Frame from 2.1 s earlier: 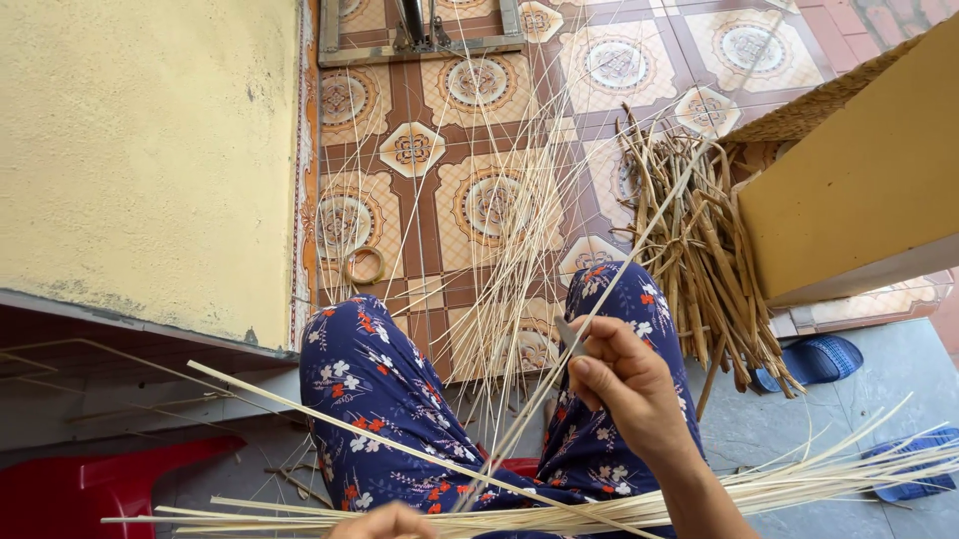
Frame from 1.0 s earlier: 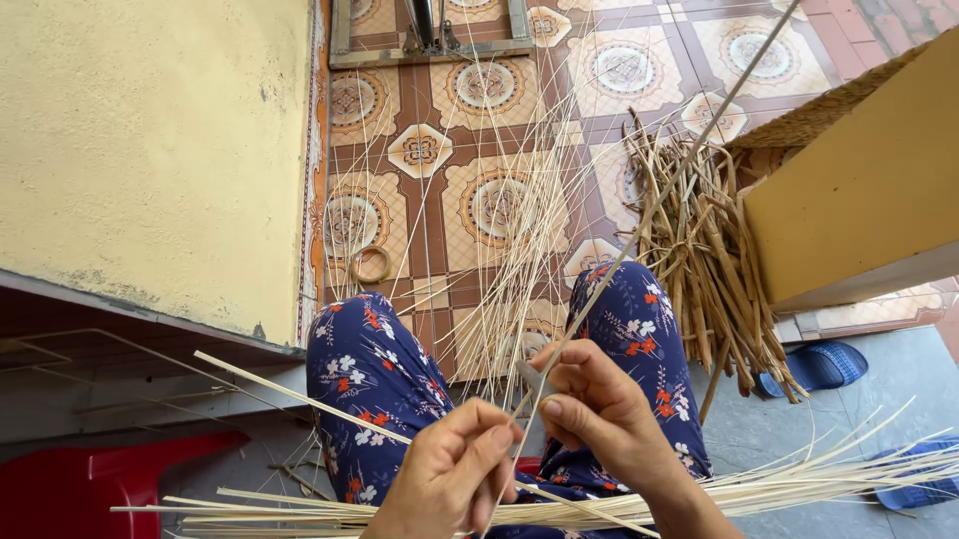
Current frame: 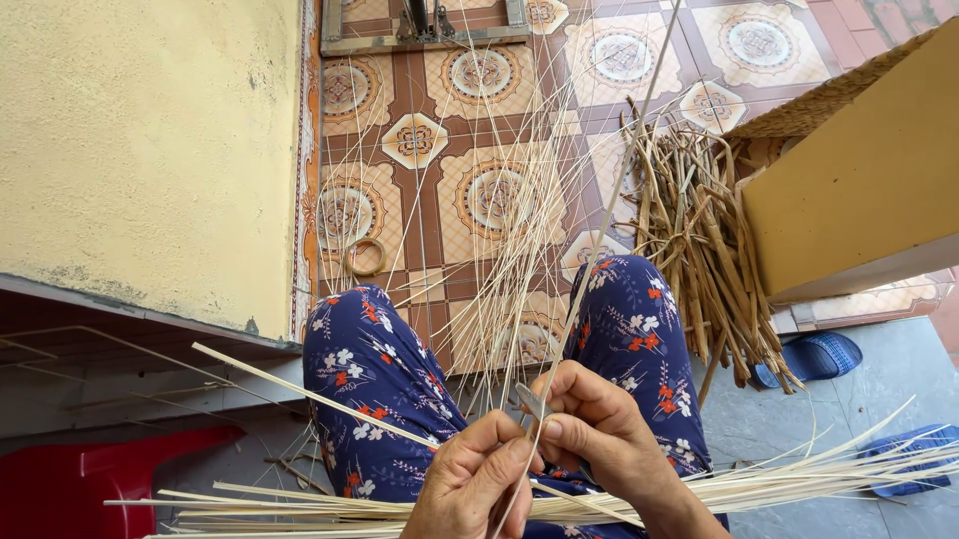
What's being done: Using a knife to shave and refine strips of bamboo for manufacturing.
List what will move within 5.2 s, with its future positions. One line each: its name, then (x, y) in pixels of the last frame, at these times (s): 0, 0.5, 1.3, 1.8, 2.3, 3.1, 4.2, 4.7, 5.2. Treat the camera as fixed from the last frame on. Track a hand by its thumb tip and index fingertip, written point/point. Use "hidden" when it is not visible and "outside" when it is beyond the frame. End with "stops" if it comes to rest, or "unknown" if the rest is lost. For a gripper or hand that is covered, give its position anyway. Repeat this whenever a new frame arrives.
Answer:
small knife with black handle: (541, 415) (539, 418) (544, 415) (554, 389) (544, 393) (561, 370) (669, 319) (736, 270) (668, 308)
long thin bamboo strip: (551, 377) (551, 379) (553, 384) (562, 379) (557, 384) (561, 374) (576, 373) (574, 371) (430, 382)
left hand: (521, 441)/(530, 467) (517, 419)/(531, 444) (523, 435)/(539, 454) (515, 469)/(516, 488) (533, 426)/(546, 443) (526, 428)/(542, 439) unknown
right hand: (548, 418)/(537, 407) (543, 426)/(535, 400) (547, 423)/(541, 403) (568, 397)/(557, 375) (559, 405)/(551, 382) (568, 379)/(556, 361) (658, 265)/(649, 253) (730, 209)/(721, 198) (659, 243)/(642, 241)

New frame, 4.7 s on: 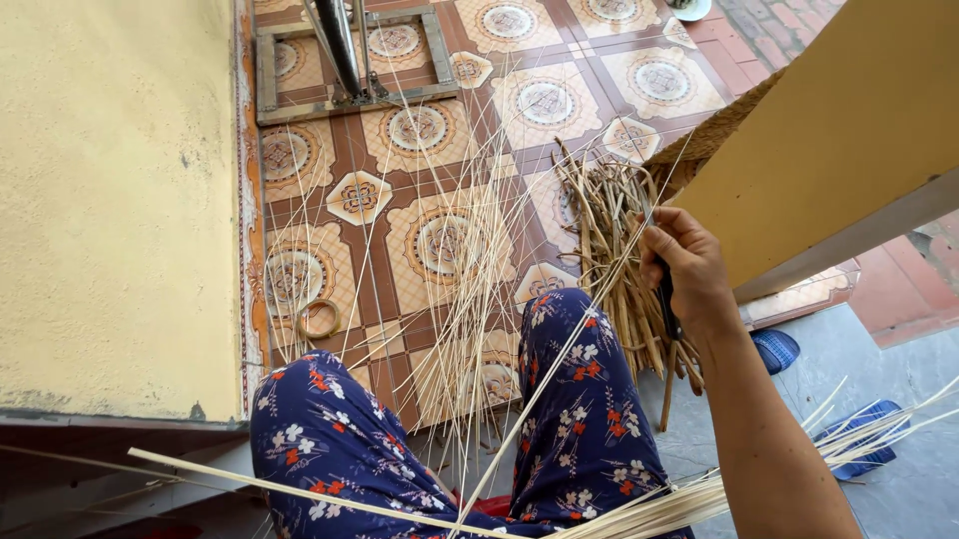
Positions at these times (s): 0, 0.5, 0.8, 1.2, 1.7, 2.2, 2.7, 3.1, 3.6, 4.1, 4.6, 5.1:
small knife with black handle: (664, 284) (610, 328) (455, 463) (540, 278) (593, 293) (523, 291) (582, 289) (440, 459) (499, 392) (520, 436) (497, 468) (495, 469)
long thin bamboo strip: (532, 401) (388, 436) (436, 307) (494, 342) (540, 340) (500, 230) hidden hidden hidden hidden hidden hidden
long thin bamboo strip: (405, 517) (405, 517) (405, 517) (405, 517) (405, 517) (422, 492) (347, 413) (381, 281) (441, 357) (369, 441) (383, 448) (380, 451)
right hand: (649, 230)/(641, 221) (591, 269)/(578, 267) (430, 479)/(420, 474) (524, 231)/(514, 236) (600, 220)/(585, 222) (499, 236)/(490, 244) (521, 298)/(511, 304) (398, 477)/(395, 483) (472, 352)/(463, 357) (517, 395)/(482, 377) (495, 447)/(473, 393) (490, 445)/(471, 400)

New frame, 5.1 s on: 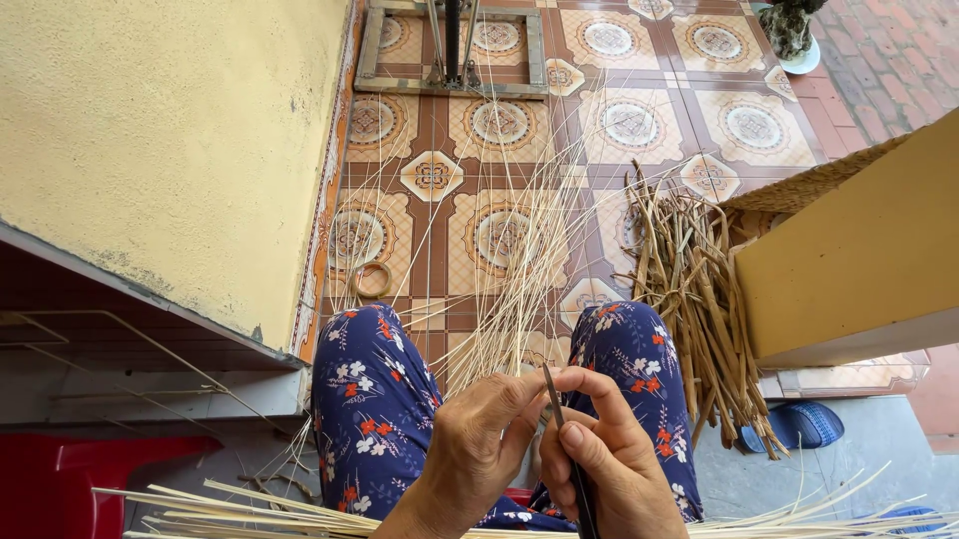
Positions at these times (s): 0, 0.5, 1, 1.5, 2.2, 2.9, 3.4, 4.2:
small knife with black handle: (568, 446) (563, 446) (527, 422) (542, 438) (532, 426) (577, 407) (531, 412) (552, 391)
long thin bamboo strip: (536, 386) (541, 390) (528, 351) (547, 338) (554, 340) (591, 330) (570, 336) (564, 361)
left hand: (542, 402)/(549, 371) (538, 401)/(544, 366) (489, 400)/(496, 425) (493, 444)/(487, 470) (502, 428)/(513, 455) (426, 514)/(435, 534) (509, 411)/(513, 439) (431, 513)/(447, 529)
right hand: (570, 423)/(552, 377) (559, 423)/(548, 380) (523, 423)/(520, 379) (530, 420)/(514, 377) (525, 424)/(516, 385) (567, 389)/(561, 357) (534, 417)/(524, 381) (549, 400)/(540, 367)

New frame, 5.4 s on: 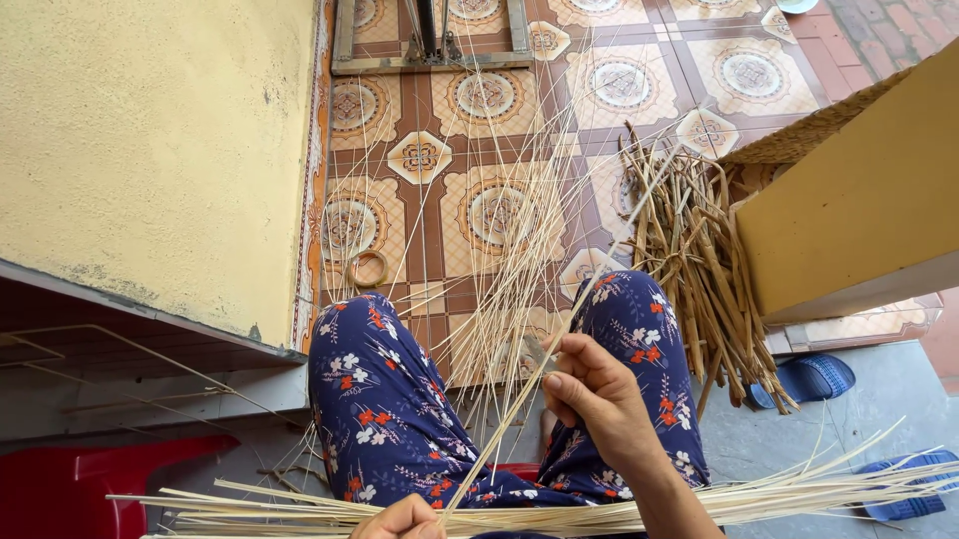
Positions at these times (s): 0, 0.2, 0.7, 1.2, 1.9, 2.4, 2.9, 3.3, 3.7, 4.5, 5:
small knife with black handle: (551, 371) (552, 369) (538, 384) (555, 364) (557, 367) (599, 331) (579, 341) (594, 326) (647, 299) (740, 326) (751, 313)
long thin bamboo strip: (551, 352) (549, 360) (537, 372) (549, 363) (554, 365) (558, 383) (545, 379) (554, 380) (560, 387) (543, 389) (362, 395)
left hand: (438, 519)/(433, 533) (440, 508)/(450, 516) (510, 411)/(518, 433) (484, 475)/(489, 494) (538, 385)/(551, 404) (516, 459)/(518, 480) (524, 399)/(542, 406) (531, 408)/(543, 418) (497, 463)/(503, 469) (449, 454)/(454, 458) (354, 416)/(370, 431)
right hand: (555, 374)/(547, 348) (553, 377)/(545, 351) (541, 395)/(531, 364) (561, 371)/(552, 349) (560, 377)/(550, 350) (596, 340)/(591, 314) (580, 346)/(572, 324) (593, 334)/(589, 311) (643, 298)/(640, 281) (754, 274)/(755, 265) (754, 266)/(751, 256)

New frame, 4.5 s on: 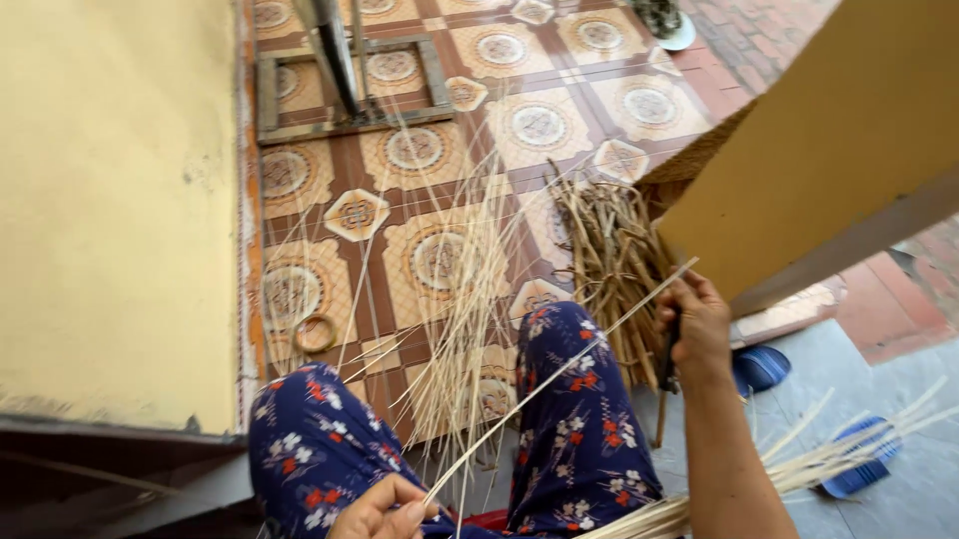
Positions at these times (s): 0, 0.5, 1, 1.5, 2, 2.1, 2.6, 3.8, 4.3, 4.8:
small knife with black handle: (670, 329) (677, 316) (438, 489) (521, 319) (469, 411) (477, 410) (489, 399) (473, 523) (467, 506) (457, 533)
long thin bamboo strip: (502, 422) (309, 465) (413, 367) (404, 459) (417, 436) (424, 431) (427, 397) hidden hidden hidden
left hand: (418, 509)/(424, 512) (301, 489)/(321, 502) (394, 224)/(410, 220) (391, 466)/(408, 465) (417, 415)/(422, 420) (423, 408)/(428, 415) (407, 390)/(415, 393) (447, 310)/(438, 294) (413, 436)/(416, 424) outside
right hand: (671, 281)/(672, 272) (670, 273)/(666, 265) (401, 476)/(395, 473) (496, 272)/(490, 266) (428, 388)/(429, 395) (432, 380)/(436, 392) (462, 346)/(460, 351) outside (455, 532)/(464, 519) outside

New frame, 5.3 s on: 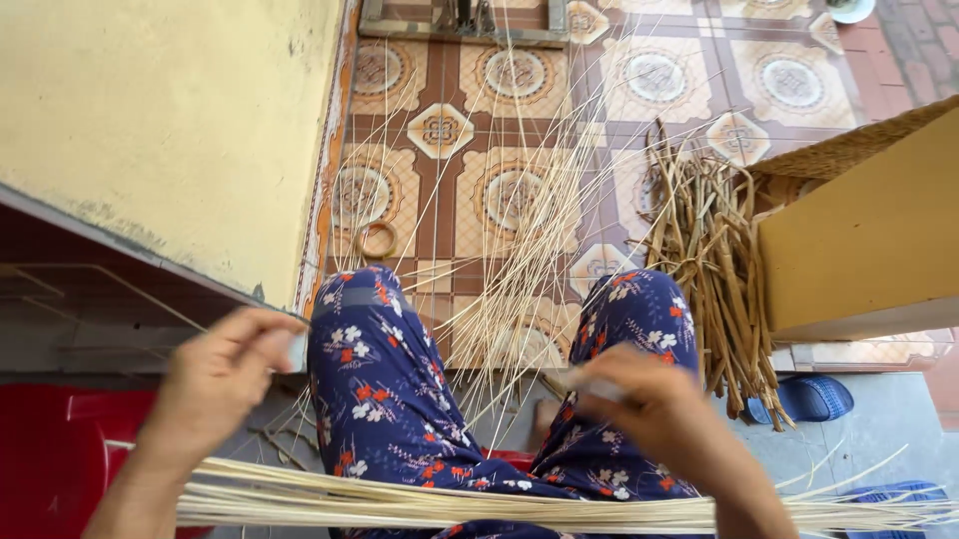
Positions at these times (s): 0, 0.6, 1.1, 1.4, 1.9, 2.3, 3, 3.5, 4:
small knife with black handle: (611, 392) (543, 339) (510, 313) (511, 329) (513, 363) (558, 325) (554, 333) (537, 350) (569, 326)
long thin bamboo strip: (435, 332) (300, 327) (409, 257) (422, 262) (461, 247) (544, 251) (543, 294) hidden hidden
left hand: (289, 346)/(304, 336) (275, 226)/(295, 219) (410, 249)/(421, 239) (420, 268)/(428, 253) (460, 231)/(462, 228) (515, 367)/(525, 369) (493, 394)/(496, 400) (484, 458)/(489, 449) (485, 492)/(486, 496)
right hand: (589, 399)/(577, 375) (674, 312)/(671, 298) (518, 341)/(523, 338) (515, 360)/(514, 361) (471, 318)/(463, 332) (540, 278)/(526, 278) (541, 291)/(530, 279) (518, 307)/(510, 309) (554, 283)/(534, 281)

